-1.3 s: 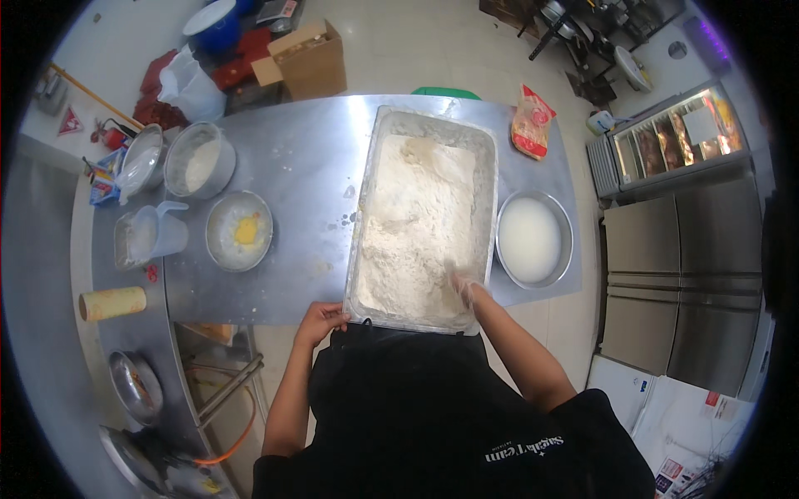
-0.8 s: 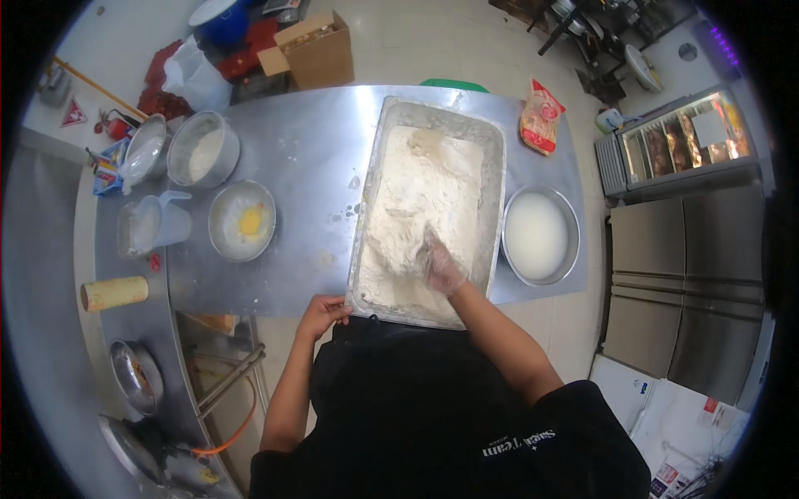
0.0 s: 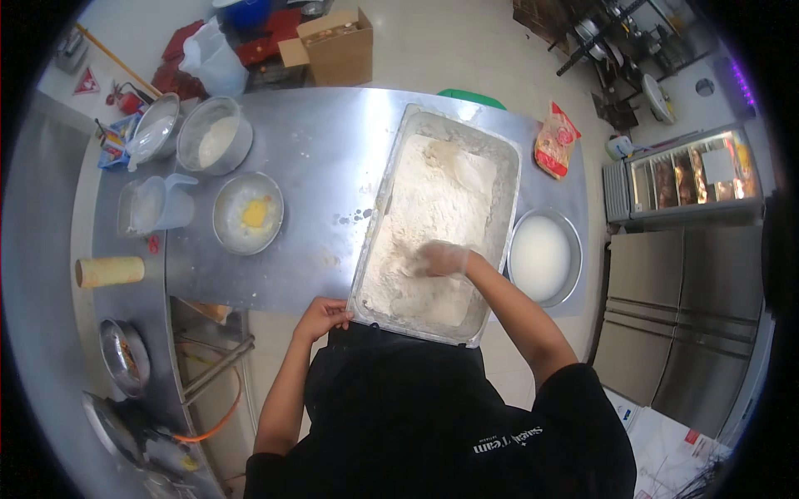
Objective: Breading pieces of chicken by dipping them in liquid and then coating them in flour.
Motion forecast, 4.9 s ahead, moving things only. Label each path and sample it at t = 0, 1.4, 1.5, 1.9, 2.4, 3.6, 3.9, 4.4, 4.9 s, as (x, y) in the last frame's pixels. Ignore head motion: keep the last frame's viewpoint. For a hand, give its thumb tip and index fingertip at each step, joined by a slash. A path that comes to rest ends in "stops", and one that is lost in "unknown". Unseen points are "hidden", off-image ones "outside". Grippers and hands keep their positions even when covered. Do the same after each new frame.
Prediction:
right hand: (414, 263)/(417, 251) (395, 256)/(402, 245) (407, 257)/(409, 254) (372, 298)/(380, 289) (431, 238)/(431, 229) (437, 249)/(423, 255) (445, 255)/(453, 260) (420, 231)/(409, 242) (391, 202)/(400, 201)

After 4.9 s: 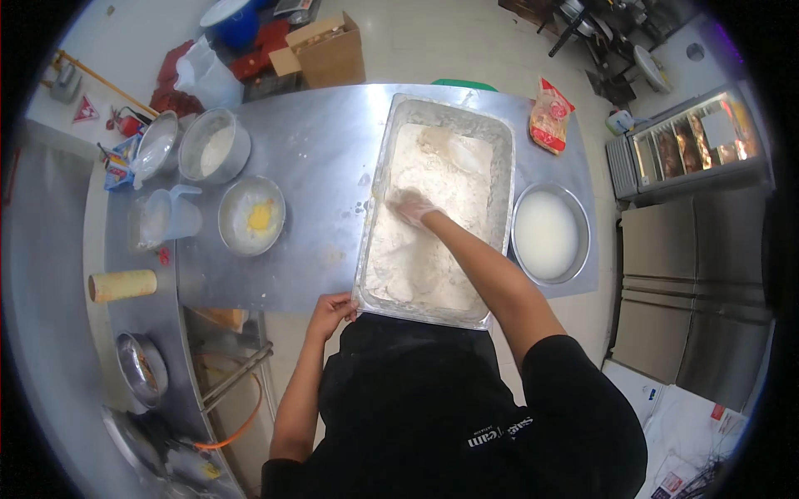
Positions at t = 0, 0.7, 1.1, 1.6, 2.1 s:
rectangular metal tray of flour: (436, 211) (435, 213) (432, 217) (412, 280) (383, 429)
left hand: (356, 302)/(361, 298) (364, 309)/(375, 310) (422, 306)/(410, 310) (401, 371)/(387, 360) (412, 469)/(394, 463)
right hand: (391, 196)/(400, 195) (396, 262)/(396, 256) (428, 204)/(424, 199) (421, 253)/(416, 243) (381, 336)/(376, 326)

